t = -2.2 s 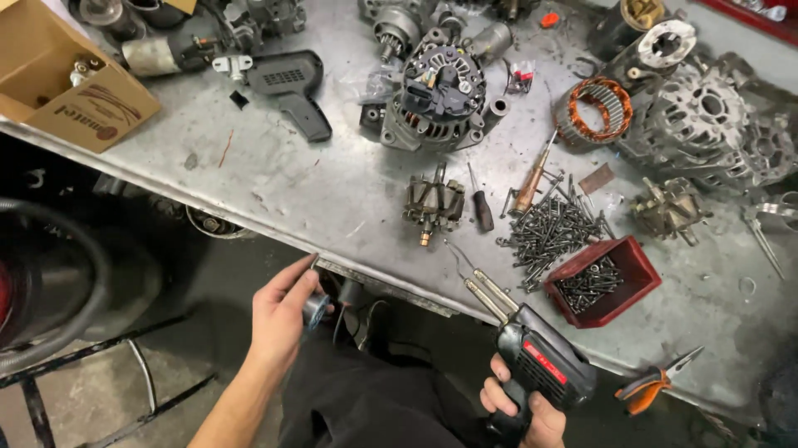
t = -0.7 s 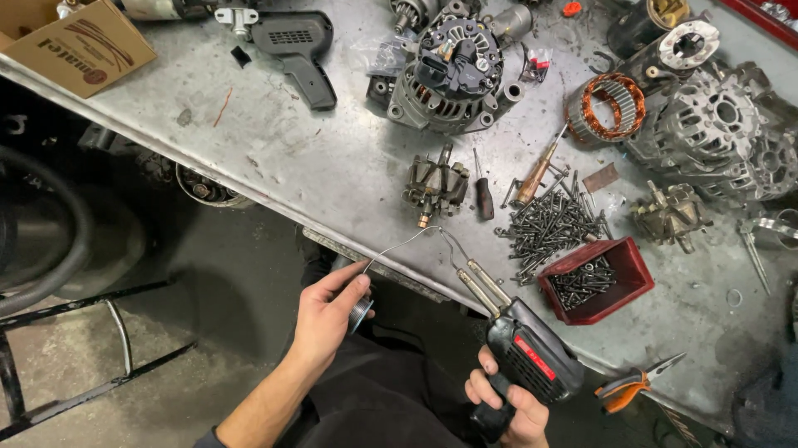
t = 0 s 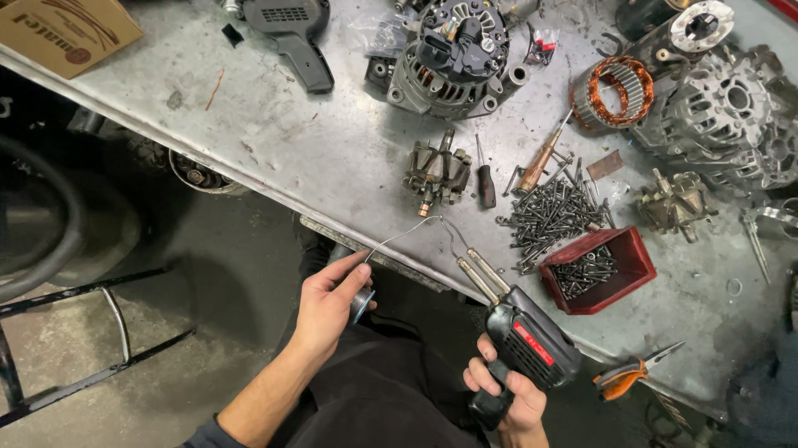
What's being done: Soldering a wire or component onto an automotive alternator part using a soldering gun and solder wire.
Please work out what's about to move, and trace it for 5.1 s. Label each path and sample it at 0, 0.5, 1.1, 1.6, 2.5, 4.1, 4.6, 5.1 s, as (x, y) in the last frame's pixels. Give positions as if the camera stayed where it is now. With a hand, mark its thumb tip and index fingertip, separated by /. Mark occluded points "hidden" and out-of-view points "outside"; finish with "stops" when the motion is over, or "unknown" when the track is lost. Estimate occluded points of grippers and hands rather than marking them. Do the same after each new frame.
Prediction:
black soldering gun with red label: (527, 341) (525, 340) (529, 329) (517, 319) (520, 324) hidden (514, 311) (416, 317)
blue spool of solder wire: (360, 304) (361, 302) (354, 277) (359, 265) (366, 244) (344, 249) (306, 196) (306, 191)
left hand: (364, 269)/(371, 255) (365, 268)/(371, 254) (370, 256)/(369, 237) (385, 245)/(392, 227) (383, 245)/(395, 225) (361, 250)/(370, 234) (316, 187)/(313, 165) (397, 330)/(390, 269)
right hand: (515, 381)/(498, 329) (513, 381)/(498, 329) (502, 363)/(497, 318) (485, 347)/(490, 304) (481, 351)/(491, 314) unknown

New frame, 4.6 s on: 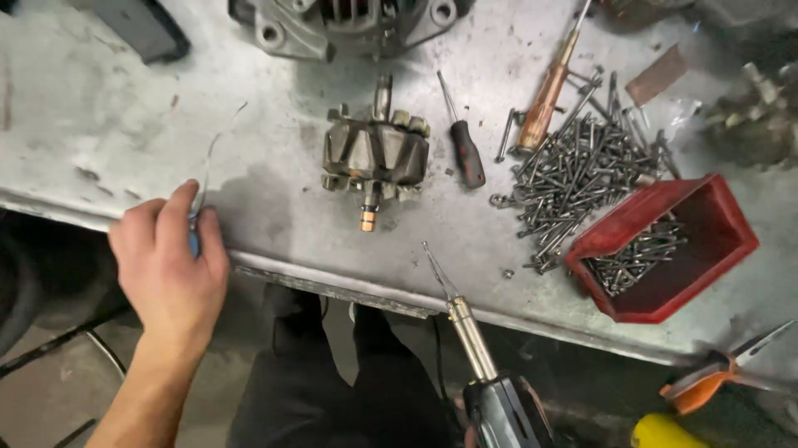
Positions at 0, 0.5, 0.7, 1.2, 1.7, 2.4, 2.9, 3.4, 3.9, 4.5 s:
black soldering gun with red label: (503, 408) (385, 366) (284, 358) (271, 419) (280, 441) (289, 436) (296, 427) (298, 421) (302, 424) (312, 421)
small black-handled screwdriver: (465, 151) (465, 151) (465, 151) (533, 164) (444, 254) (458, 239) (447, 247) (448, 252) stops
left hand: (208, 218)/(189, 193) (361, 391)/(342, 306) (266, 364)/(269, 320) (269, 423)/(218, 364) (286, 434)/(216, 368) (290, 427)/(224, 371) (297, 423)/(231, 364) (298, 421)/(234, 362) (299, 420)/(241, 360) (300, 418)/(251, 356)

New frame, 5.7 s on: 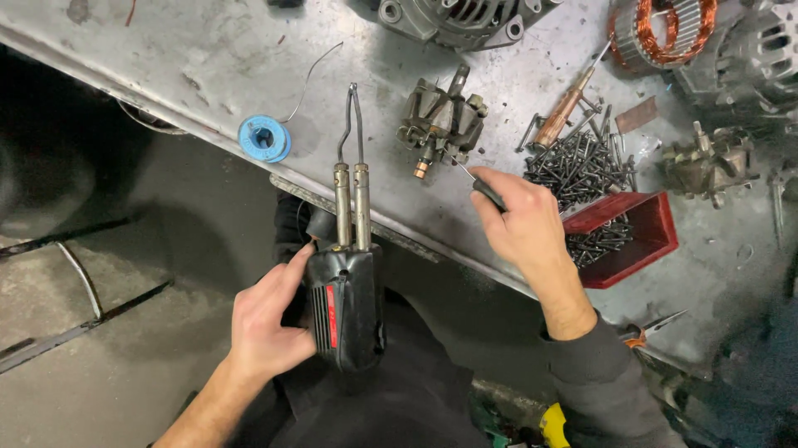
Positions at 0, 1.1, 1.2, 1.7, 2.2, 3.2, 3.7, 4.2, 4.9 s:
black soldering gun with red label: (347, 302) (341, 310) (342, 310) (346, 311) (371, 314) (558, 322) (520, 307) (510, 298) (505, 286)
blue spool of solder wire: (264, 138) (264, 138) (264, 138) (264, 138) (264, 138) (267, 130) (318, 250) (334, 221) (345, 216)
small black-handled screwdriver: (486, 192) (505, 218) stops
left hand: (318, 310)/(307, 242) (309, 320)/(304, 254) (310, 319)/(303, 254) (312, 321)/(307, 256) (359, 324)/(338, 256) (289, 140)/(275, 111) (332, 222)/(333, 198) (362, 214)/(375, 194) (367, 220)/(381, 196)
right hand: (477, 194)/(476, 169) (427, 163)/(421, 166) (429, 164)/(423, 163) (436, 161)/(427, 162) (412, 280)/(413, 239) (518, 362)/(503, 303) (479, 336)/(484, 291) (466, 323)/(478, 290) (460, 314)/(473, 279)

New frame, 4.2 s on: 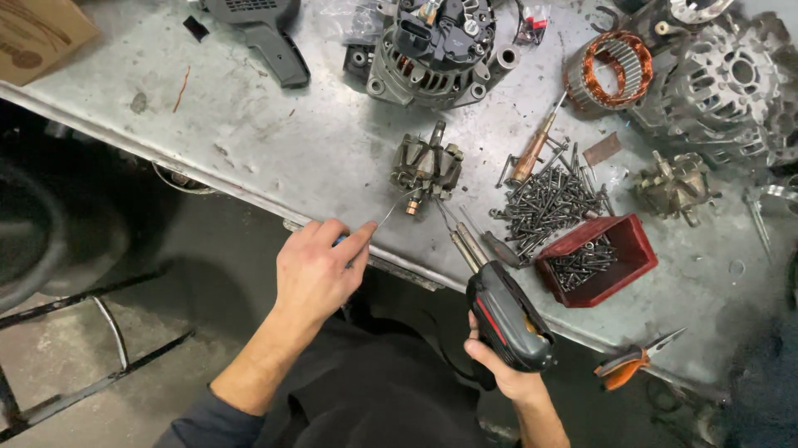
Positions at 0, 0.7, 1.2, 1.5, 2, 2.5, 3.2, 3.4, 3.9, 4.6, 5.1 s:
black soldering gun with red label: (507, 317) (500, 305) (500, 307) (497, 311) (493, 310) (493, 310) (490, 312) (489, 313) (493, 315) stops
right hand: (469, 344)/(478, 312) (461, 334)/(470, 301) (461, 336)/(470, 307) (457, 339)/(466, 311) (455, 337)/(463, 311) (455, 336)/(463, 313) (451, 338)/(459, 315) (451, 338)/(458, 315) (454, 341)/(461, 314) stops

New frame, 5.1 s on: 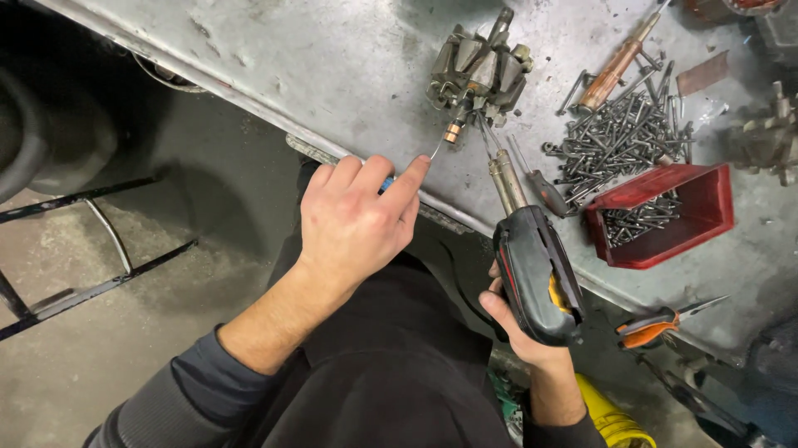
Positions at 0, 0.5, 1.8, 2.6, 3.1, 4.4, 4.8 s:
blue spool of solder wire: (387, 184) (390, 184) (397, 183) (389, 188) (390, 187) (321, 207) (310, 203)
left hand: (410, 189)/(426, 158) (411, 185)/(429, 157) (415, 188)/(430, 156) (409, 192)/(421, 159) (408, 193)/(419, 160) (350, 201)/(356, 169) (334, 187)/(339, 163)

